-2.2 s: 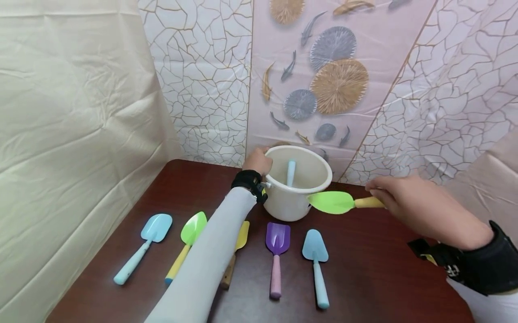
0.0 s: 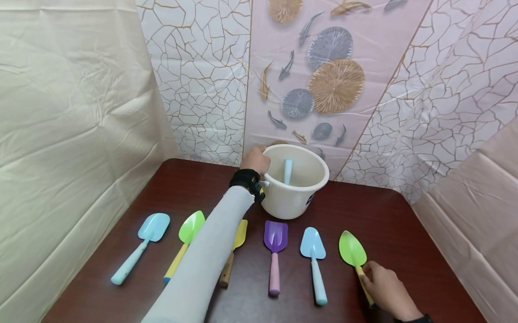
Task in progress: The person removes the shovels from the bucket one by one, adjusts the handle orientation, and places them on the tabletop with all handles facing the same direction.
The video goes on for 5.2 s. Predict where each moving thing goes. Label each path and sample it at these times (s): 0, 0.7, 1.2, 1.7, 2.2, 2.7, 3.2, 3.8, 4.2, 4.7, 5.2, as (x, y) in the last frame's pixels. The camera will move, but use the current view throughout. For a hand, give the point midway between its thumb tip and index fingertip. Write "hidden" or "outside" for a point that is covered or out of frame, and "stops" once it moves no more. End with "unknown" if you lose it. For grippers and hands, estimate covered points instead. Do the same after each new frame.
right hand: (364, 271) (363, 273) (366, 267) (370, 221) (345, 175) (311, 150) (295, 155) (284, 167) (284, 171) (294, 173) (297, 179)

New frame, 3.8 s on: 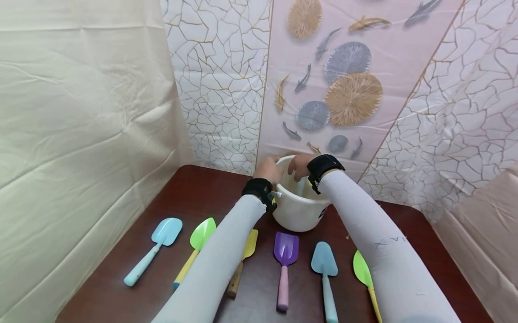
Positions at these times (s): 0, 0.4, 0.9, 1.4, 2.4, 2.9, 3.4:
light blue shovel: (300, 188) (300, 188) hidden hidden (306, 193) (318, 182) (344, 178)
right hand: (297, 177) (297, 181) (307, 184) (311, 190) (314, 185) (330, 171) (360, 167)

